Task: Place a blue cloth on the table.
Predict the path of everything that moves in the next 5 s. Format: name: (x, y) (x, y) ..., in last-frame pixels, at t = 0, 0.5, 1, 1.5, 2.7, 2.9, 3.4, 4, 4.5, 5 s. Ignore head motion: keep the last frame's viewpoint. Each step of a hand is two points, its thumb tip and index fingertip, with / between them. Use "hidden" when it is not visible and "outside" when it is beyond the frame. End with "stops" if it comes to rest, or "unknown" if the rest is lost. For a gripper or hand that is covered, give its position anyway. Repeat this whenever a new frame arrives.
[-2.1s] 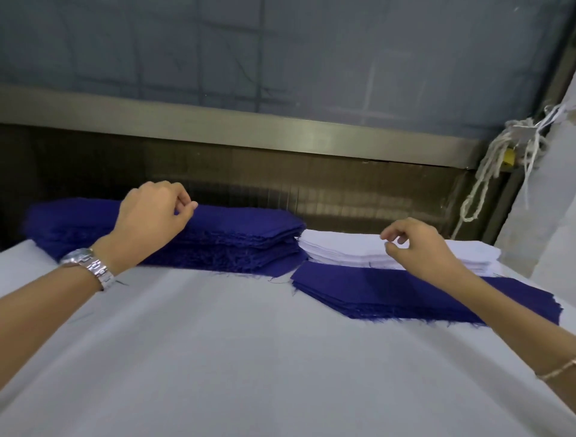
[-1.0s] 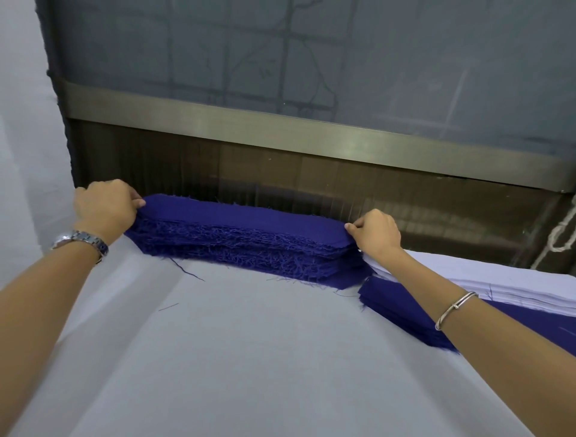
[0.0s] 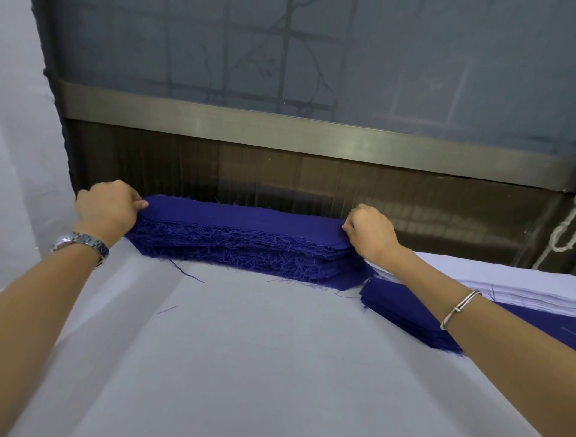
blue cloth piece: (241, 219) (242, 218) (243, 219) (245, 219) (252, 215) (253, 210) (259, 202) (362, 277) (430, 386) (434, 392)
left hand: (145, 199)/(136, 204) (145, 199)/(136, 203) (145, 199)/(136, 204) (144, 198)/(140, 200) (152, 199)/(161, 193) (151, 200)/(162, 174) (163, 163)/(162, 158) (241, 227)/(245, 233) (293, 324)/(274, 320) (301, 335)/(272, 317)
right hand: (347, 221)/(349, 226) (345, 243)/(342, 229) (343, 236)/(335, 226) (360, 214)/(355, 202) (362, 209)/(360, 207) (366, 215)/(366, 212) (382, 206)/(380, 202) (528, 299)/(527, 301) outside outside

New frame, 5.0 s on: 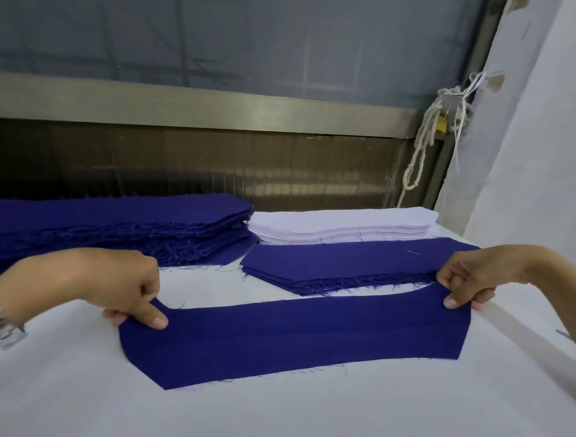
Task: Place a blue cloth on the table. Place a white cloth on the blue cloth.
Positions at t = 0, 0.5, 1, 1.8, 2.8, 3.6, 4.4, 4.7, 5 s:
white cloth piece: (347, 219) (347, 219) (347, 219) (351, 217) (349, 216) (351, 218) (328, 235) (309, 311) (303, 335)
left hand: (172, 323)/(134, 314) (249, 229)/(230, 227) (271, 210)/(266, 205) (276, 216)/(267, 208) (270, 202)/(276, 188) (271, 202)/(274, 200) (205, 214)/(207, 227) (157, 301)/(140, 311) (163, 318)/(145, 331)
right hand: (449, 308)/(467, 292) (430, 224)/(440, 237) (430, 212)/(428, 220) (438, 209)/(431, 196) (438, 209)/(438, 206) (442, 223)/(441, 221) (443, 216)/(441, 222) (439, 288)/(449, 292) (435, 305)/(446, 305)

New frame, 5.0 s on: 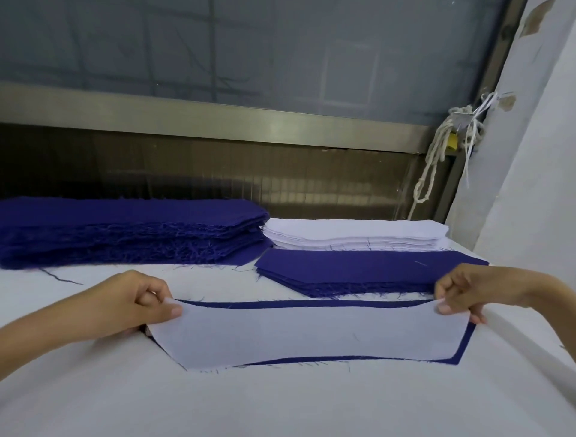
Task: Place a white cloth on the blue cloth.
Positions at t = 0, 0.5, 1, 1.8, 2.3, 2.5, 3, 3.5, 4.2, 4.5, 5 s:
left hand: (185, 309)/(169, 320) (185, 306)/(159, 317) (188, 304)/(156, 320) (172, 296)/(133, 304) (255, 236)/(254, 227) (289, 221)/(295, 212) (275, 223)/(280, 223) (290, 220)/(281, 223) (287, 221)/(289, 208) (290, 204)/(287, 203) (250, 201)/(248, 212)
right hand: (439, 314)/(450, 315) (434, 310)/(443, 311) (433, 309)/(442, 313) (446, 309)/(461, 311) (442, 226)/(442, 232) (443, 225)/(444, 232) (438, 227)/(439, 238) (429, 224)/(431, 225) (446, 228)/(441, 229) (449, 219)/(449, 219) (451, 218)/(446, 222)

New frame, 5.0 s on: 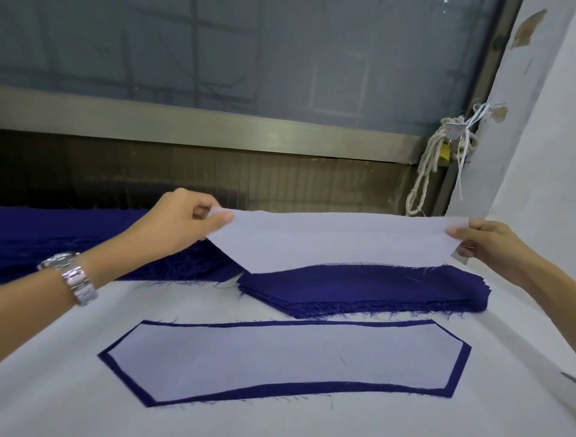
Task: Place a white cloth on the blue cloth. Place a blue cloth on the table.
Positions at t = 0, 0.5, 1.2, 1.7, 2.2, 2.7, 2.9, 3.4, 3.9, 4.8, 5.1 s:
white cloth piece: (337, 239) (298, 332) (297, 354) (294, 354) (299, 351) (304, 351) stops
blue cloth piece: (95, 223) (95, 223) (95, 223) (95, 223) (95, 223) (95, 223) (95, 223) (95, 223) (111, 224) (116, 224) (117, 213)
left hand: (231, 214)/(229, 225) (156, 310)/(141, 331) (151, 331)/(120, 345) (157, 331)/(121, 343) (154, 330)/(108, 339) (108, 220)/(97, 227) (113, 195)/(113, 194) (77, 219)/(82, 215) (84, 223)/(80, 219) (82, 220)/(81, 217) (58, 217)/(68, 187)
right hand: (445, 232)/(439, 236) (434, 318)/(435, 322) (433, 341)/(448, 330) (437, 343)/(450, 331) (444, 337)/(451, 328) (411, 308)/(434, 299) (334, 258)/(341, 266) (232, 215)/(243, 221) (225, 213)/(231, 223) (221, 201)/(227, 184) (228, 198)/(220, 194)

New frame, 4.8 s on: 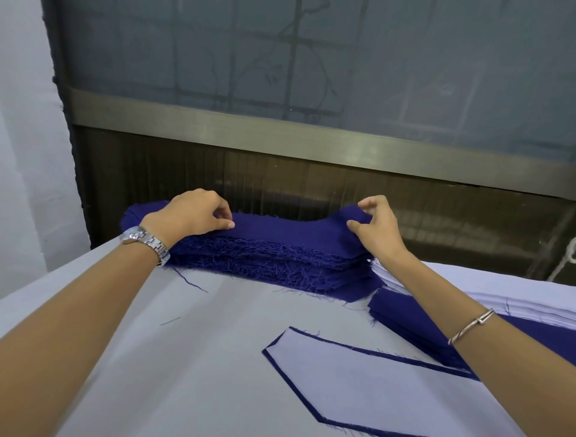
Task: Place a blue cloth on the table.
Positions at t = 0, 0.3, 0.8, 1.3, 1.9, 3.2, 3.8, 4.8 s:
blue cloth piece: (252, 228) (255, 219) (272, 214) (377, 254) (478, 409) (471, 418) (473, 417) (486, 412)
left hand: (234, 223)/(231, 219) (216, 217)/(225, 193) (215, 191)/(212, 181) (281, 212)/(283, 213) (307, 335)/(302, 341) (311, 349)/(278, 331) (302, 357)/(298, 328) (303, 351)/(305, 345)
right hand: (350, 220)/(359, 204) (361, 218)/(357, 214) (377, 213)/(376, 209) (520, 261)/(513, 258) outside outside outside outside

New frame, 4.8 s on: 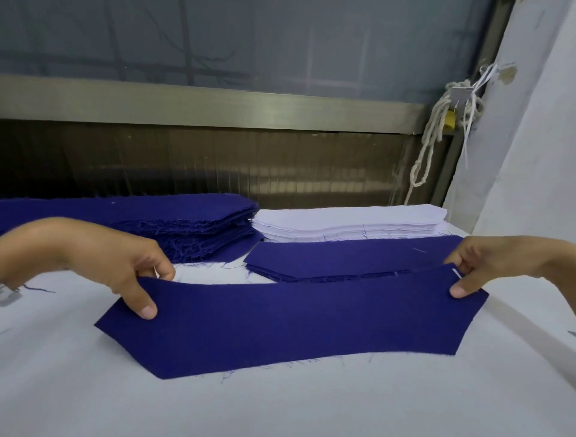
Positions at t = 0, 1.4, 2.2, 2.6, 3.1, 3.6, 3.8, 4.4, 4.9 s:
left hand: (153, 321)/(157, 315) (160, 313)/(149, 306) (159, 315)/(159, 310) (160, 315)/(160, 310) (164, 304)/(155, 303) (166, 303)/(167, 294) (166, 300)/(163, 293) (161, 311)/(154, 312) (167, 311)/(154, 313)
right hand: (447, 297)/(436, 293) (434, 290)/(443, 289) (436, 297)/(426, 289) (431, 292)/(433, 290) (430, 288)/(434, 286) (436, 298)/(436, 291) (438, 296)/(439, 290) stops

